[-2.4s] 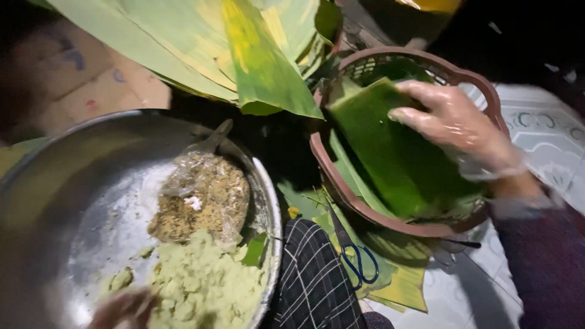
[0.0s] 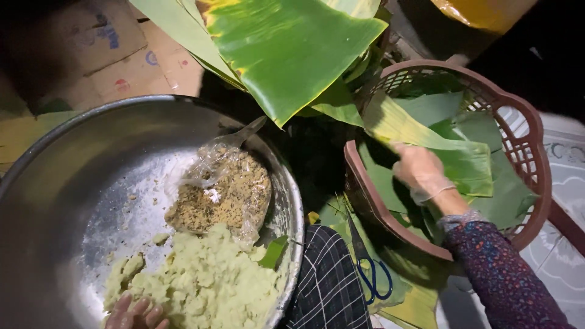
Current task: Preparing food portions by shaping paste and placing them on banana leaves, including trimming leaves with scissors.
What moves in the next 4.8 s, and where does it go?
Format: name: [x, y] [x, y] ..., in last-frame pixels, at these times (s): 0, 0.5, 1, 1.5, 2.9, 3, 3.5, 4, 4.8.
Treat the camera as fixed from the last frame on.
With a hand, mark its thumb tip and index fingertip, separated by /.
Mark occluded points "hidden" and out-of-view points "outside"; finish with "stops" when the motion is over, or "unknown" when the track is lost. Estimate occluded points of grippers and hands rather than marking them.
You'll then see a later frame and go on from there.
yellow-streaked banana leaf: [439, 151] [310, 181] outside [169, 324] [223, 107] [227, 86] stops
square pale-backed banana leaf: hidden hidden [235, 267] [235, 267] [215, 307] [199, 304] outside [257, 292] [214, 308]
left hand: [122, 315]/[128, 300] [151, 320]/[153, 296] [197, 324]/[202, 287] outside [208, 323]/[181, 286] [178, 328]/[155, 297] outside outside [157, 322]/[163, 310]
right hand: [406, 165]/[392, 148] [463, 261]/[419, 223] [339, 317]/[309, 303] [281, 298]/[262, 261] unknown

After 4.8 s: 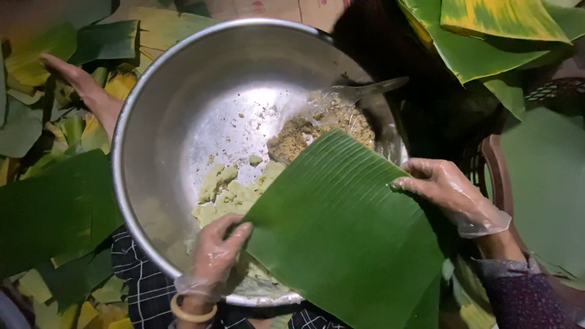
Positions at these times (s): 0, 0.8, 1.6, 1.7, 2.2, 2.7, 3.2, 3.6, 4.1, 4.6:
square pale-backed banana leaf: [343, 233] [310, 253] [314, 328] stops
dark green banana leaf: [417, 281] [417, 281] [268, 254] [258, 259] [229, 277] [244, 252] [237, 247] [179, 240] [249, 281] [200, 285]
left hand: [250, 228]/[253, 221] [216, 250]/[223, 241] [229, 286]/[230, 252] [246, 282]/[227, 253] [230, 294]/[178, 259] [296, 223]/[308, 216] [209, 233]/[225, 223] [120, 280]/[129, 252] [141, 263]/[130, 233] [164, 256]/[169, 230]
right hand: [397, 184]/[397, 184] [401, 278]/[420, 204] [310, 310]/[291, 293] outside/[258, 313] [314, 268]/[314, 221] [351, 247]/[342, 219] [390, 226]/[386, 200] [287, 234]/[292, 168] [367, 213]/[355, 194] [255, 220]/[257, 220]

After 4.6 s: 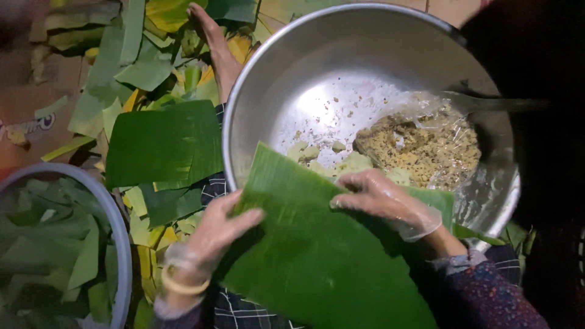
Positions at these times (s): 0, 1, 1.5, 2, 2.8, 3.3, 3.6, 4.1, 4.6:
square pale-backed banana leaf: [434, 203] [434, 203] [434, 203] [434, 203] [342, 263] [346, 250] [320, 238] [336, 227] [370, 208]
dark green banana leaf: [315, 251] [398, 242] [365, 232] [291, 203] [300, 128] [335, 124] stops
left hand: [259, 213]/[256, 191] [374, 190]/[347, 160] [303, 183]/[305, 186] [251, 203]/[252, 197] [319, 227]/[299, 170] [287, 212]/[284, 220] [240, 199]/[216, 217] [259, 213]/[255, 207] [289, 204]/[284, 180]
right hand: [337, 206]/[337, 206] [373, 148]/[371, 127] [377, 189]/[380, 190] [423, 173]/[416, 174] [372, 209]/[372, 182] [404, 193]/[394, 179] [412, 203]/[411, 175] [400, 194]/[428, 206] [444, 192]/[465, 167]

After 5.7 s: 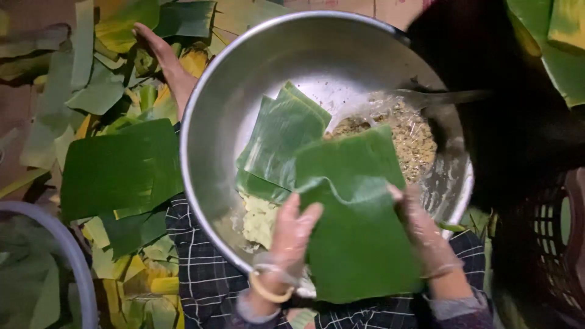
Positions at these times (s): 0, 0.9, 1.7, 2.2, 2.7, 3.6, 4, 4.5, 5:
square pale-backed banana leaf: [352, 215] [316, 178] [264, 172] [255, 160] [257, 164] [264, 215] [285, 272] [304, 253] [279, 258]
blue-handled scissors: hidden hidden hidden hidden [333, 266] [335, 235] [341, 210] [364, 198] [389, 254]
left hand: [320, 205]/[293, 192] [262, 169]/[265, 169] [208, 221]/[191, 210] [195, 218]/[184, 212] [197, 233]/[175, 228] [227, 255]/[214, 227] [243, 270]/[245, 273] [288, 266]/[250, 247] [246, 254]/[252, 254]
right hand: [394, 218]/[386, 206] [511, 294]/[501, 294] unknown

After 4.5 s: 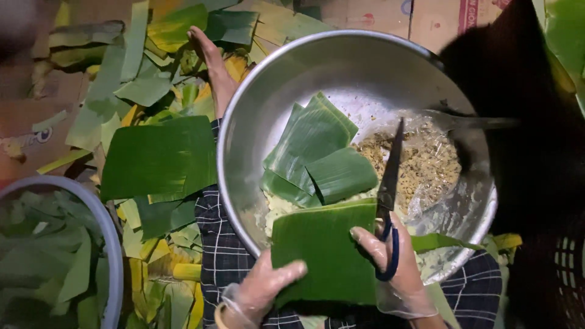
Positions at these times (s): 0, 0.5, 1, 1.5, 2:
square pale-backed banana leaf: [324, 251] [301, 254] [327, 287] [344, 315] [292, 260]
blue-handled scissors: [388, 206] [406, 262] [407, 290] [393, 304] outside
left hand: [308, 262]/[269, 242] [269, 246]/[274, 247] [298, 273]/[313, 262] [321, 301]/[300, 295] [326, 211]/[358, 197]
right hand: [353, 232]/[367, 230] [415, 304]/[397, 249] [418, 328]/[417, 305] outside/[405, 302] outside

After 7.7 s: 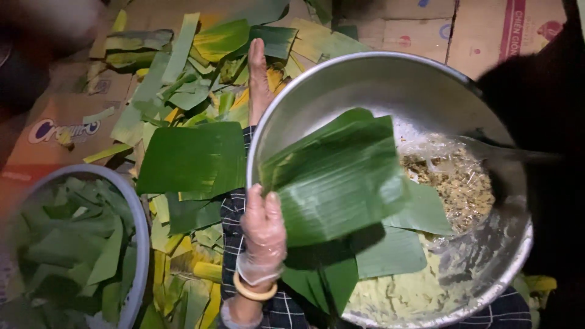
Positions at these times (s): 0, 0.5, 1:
dark green banana leaf: [334, 178] [348, 216] [355, 241]
left hand: [274, 199]/[264, 186] [289, 230]/[281, 212] [299, 252]/[286, 223]

